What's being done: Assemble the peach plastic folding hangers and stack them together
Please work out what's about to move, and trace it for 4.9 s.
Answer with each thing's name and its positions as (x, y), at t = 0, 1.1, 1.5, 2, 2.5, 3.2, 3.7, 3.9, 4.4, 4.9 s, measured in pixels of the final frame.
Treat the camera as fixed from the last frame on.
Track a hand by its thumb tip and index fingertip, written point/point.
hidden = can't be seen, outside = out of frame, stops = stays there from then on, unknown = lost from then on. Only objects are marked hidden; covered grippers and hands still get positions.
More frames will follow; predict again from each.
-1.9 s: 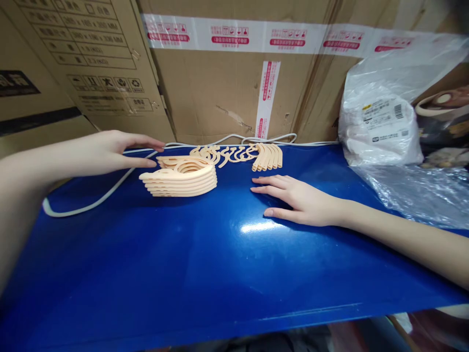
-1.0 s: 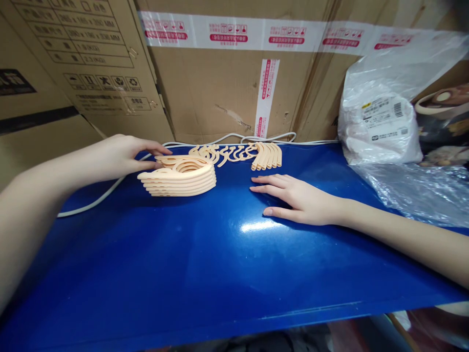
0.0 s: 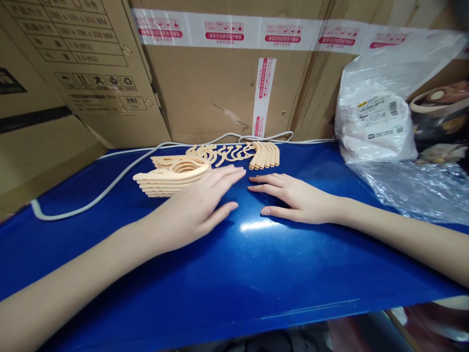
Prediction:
peach hanger arm: (272, 155) (272, 155) (272, 155) (288, 160) (256, 210) (250, 219) (250, 219) (249, 219) (244, 218) (244, 219)
peach hanger arm: (277, 154) (277, 154) (274, 154) (293, 159) (257, 203) (251, 212) (250, 212) (249, 212) (245, 211) (244, 211)
left hand: (237, 203)/(245, 174) (239, 214)/(242, 191) (237, 215)/(241, 191) (236, 215)/(239, 191) (241, 219)/(241, 194) (238, 219)/(233, 217) (237, 218)/(232, 216) (237, 218)/(231, 217) (230, 218)/(226, 217) (229, 218)/(224, 218)
right hand: (262, 215)/(248, 190) (274, 148)/(276, 140) (270, 148)/(276, 140) (279, 154)/(284, 144) (262, 208)/(258, 196) (263, 232)/(260, 216) (258, 204)/(256, 198) (245, 171)/(243, 171) (222, 160)/(226, 158) (226, 146)/(231, 145)

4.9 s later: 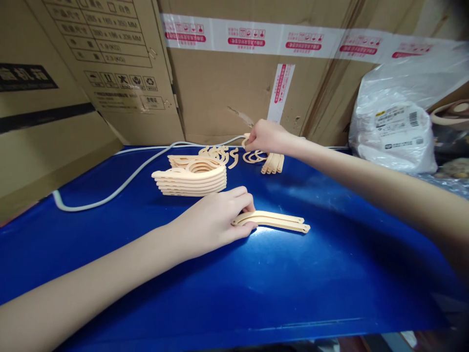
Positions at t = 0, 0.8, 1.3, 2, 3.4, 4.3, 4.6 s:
peach hanger arm: (271, 223) (276, 226) (277, 226) (281, 224) stops
peach hanger hook: (245, 143) (280, 191) (279, 197) (283, 200) stops
small peach hanger clip piece: hidden hidden hidden hidden (209, 111) (282, 250) (285, 242)
small peach hanger clip piece: hidden hidden hidden hidden (240, 124) (272, 185) (257, 192)
left hand: (256, 222)/(250, 221) (264, 223)/(256, 222) (264, 225)/(258, 222) (209, 116)/(206, 121) (225, 102)/(215, 103) (322, 309)/(272, 269) (324, 274)/(275, 282)
right hand: (247, 149)/(251, 148) (288, 203)/(289, 206) (285, 206)/(291, 209) (265, 168)/(263, 165) (248, 119)/(243, 119) (281, 179)/(273, 176) (267, 185)/(262, 184)

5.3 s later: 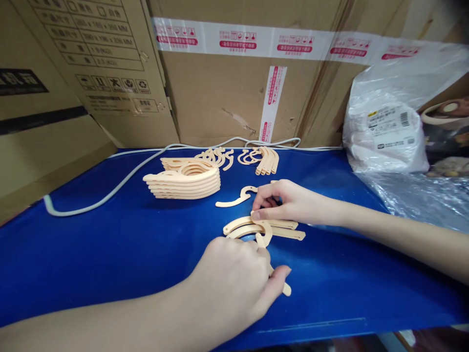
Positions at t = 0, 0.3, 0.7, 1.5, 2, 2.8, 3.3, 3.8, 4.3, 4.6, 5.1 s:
peach hanger arm: (273, 231) (273, 231) (273, 231) (273, 231) (273, 231) (273, 231) (273, 231) (275, 222) (278, 227) (281, 231) (294, 224)
peach hanger hook: (274, 202) (274, 202) (274, 202) (274, 202) (274, 202) (274, 202) (275, 201) (275, 202) (276, 204) (279, 200) (288, 171)
small peach hanger clip piece: (265, 241) (267, 183) (269, 177) (245, 196) (243, 194) (246, 190) (250, 189) stops
left hand: (276, 268)/(255, 277) (261, 202)/(251, 209) (265, 194)/(265, 195) (236, 204)/(231, 210) (231, 202)/(226, 207) (250, 206)/(240, 201) (254, 226)/(250, 222) (265, 225)/(253, 221) (264, 229)/(256, 228) (262, 231)/(256, 231) (269, 217)/(263, 220)
right hand: (252, 219)/(256, 220) (268, 175)/(267, 179) (282, 160)/(282, 163) (256, 198)/(257, 194) (257, 195)/(258, 194) (261, 190)/(261, 190) (284, 185)/(273, 184) (285, 189)/(277, 187) (285, 190)/(278, 189) (284, 187)/(283, 187) (276, 189)/(276, 192)

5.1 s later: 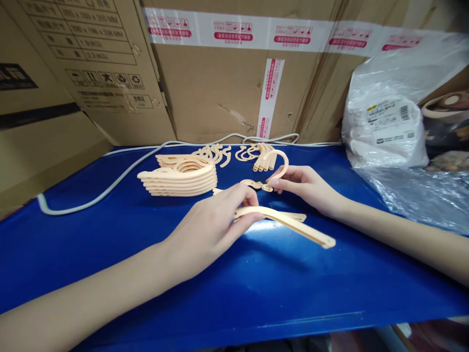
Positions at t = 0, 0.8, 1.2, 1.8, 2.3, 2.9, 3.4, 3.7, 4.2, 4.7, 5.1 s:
peach hanger arm: (284, 219) (231, 199) (235, 202) (244, 199) (245, 201) (248, 205) (250, 208) stops
peach hanger hook: (283, 166) (277, 171) (279, 173) (281, 171) (276, 174) (272, 178) (274, 181) stops
left hand: (260, 212)/(254, 215) (243, 186)/(233, 211) (246, 202)/(236, 214) (247, 204)/(241, 212) (248, 206)/(245, 211) (245, 212)/(249, 205) (247, 215)/(251, 207) (246, 212)/(251, 204) (244, 212)/(249, 204) (237, 212)/(247, 206) (237, 211)/(247, 207)
right hand: (269, 183)/(269, 187) (269, 184)/(268, 194) (274, 185)/(274, 190) (274, 183)/(270, 176) (272, 186)/(264, 160) (270, 192)/(259, 168) (269, 193)/(257, 167) (269, 192)/(258, 163) (272, 185)/(261, 160) (273, 186)/(259, 160) (272, 188)/(257, 161)

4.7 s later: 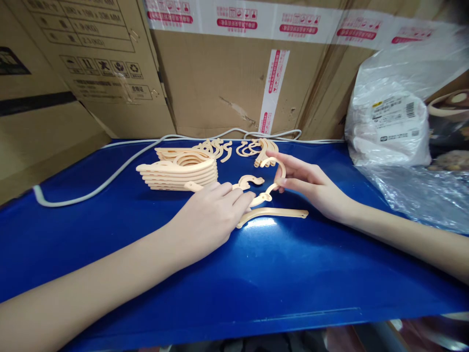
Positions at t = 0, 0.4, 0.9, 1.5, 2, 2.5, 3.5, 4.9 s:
peach hanger arm: (251, 202) (252, 203) (217, 196) (225, 215) (221, 216) (216, 225) (226, 232) (223, 223)
peach hanger arm: (271, 212) (271, 212) (271, 212) (258, 210) (266, 203) (265, 207) (266, 200) (260, 212)
peach hanger hook: (281, 174) (281, 175) (280, 176) (255, 173) (251, 171) (249, 175) (253, 184) (253, 179)
left hand: (239, 206)/(250, 200) (240, 205)/(249, 201) (247, 205)/(253, 192) (249, 198)/(249, 206) (248, 200)/(251, 194) (253, 197)/(254, 199) (262, 218)/(249, 215) (256, 204)/(249, 208)
right hand: (277, 180)/(264, 153) (276, 182)/(261, 154) (274, 190)/(263, 154) (262, 212)/(257, 212) (273, 207)/(267, 209) (267, 217)/(262, 210) (269, 208)/(262, 203) (261, 221)/(260, 216)

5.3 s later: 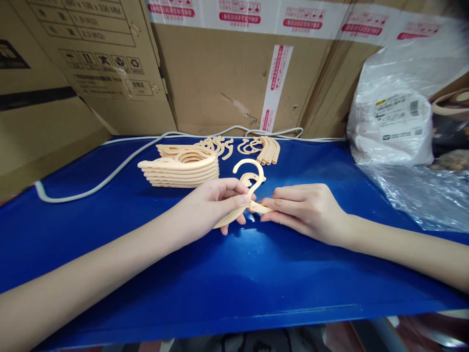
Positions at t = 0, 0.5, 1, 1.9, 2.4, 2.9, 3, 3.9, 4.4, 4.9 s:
peach hanger arm: (226, 218) (224, 216) (219, 220) (224, 220) (228, 219) (228, 218) (228, 218) (209, 210) stops
peach hanger arm: (263, 208) (265, 208) (265, 206) (265, 207) (263, 210) (262, 211) (262, 211) (275, 206) (279, 202) (278, 196)
peach hanger hook: (259, 175) (259, 178) (253, 176) (257, 177) (256, 176) (262, 179) (263, 178) (269, 191) (274, 192) (266, 182)
left hand: (262, 199)/(253, 204) (261, 196)/(255, 201) (263, 193)/(255, 195) (261, 197)/(257, 200) (267, 204)/(252, 202) (256, 199)/(255, 202) (255, 198)/(255, 202) (258, 216)/(249, 215) (260, 222)/(253, 221) (260, 222)/(253, 219)
right hand: (266, 219)/(261, 210) (267, 214)/(265, 209) (267, 213)/(262, 206) (268, 215)/(264, 207) (266, 217)/(264, 210) (265, 217)/(268, 216) (264, 218)/(268, 217) (261, 220)/(279, 209) (263, 229)/(263, 184) (268, 221)/(267, 194)

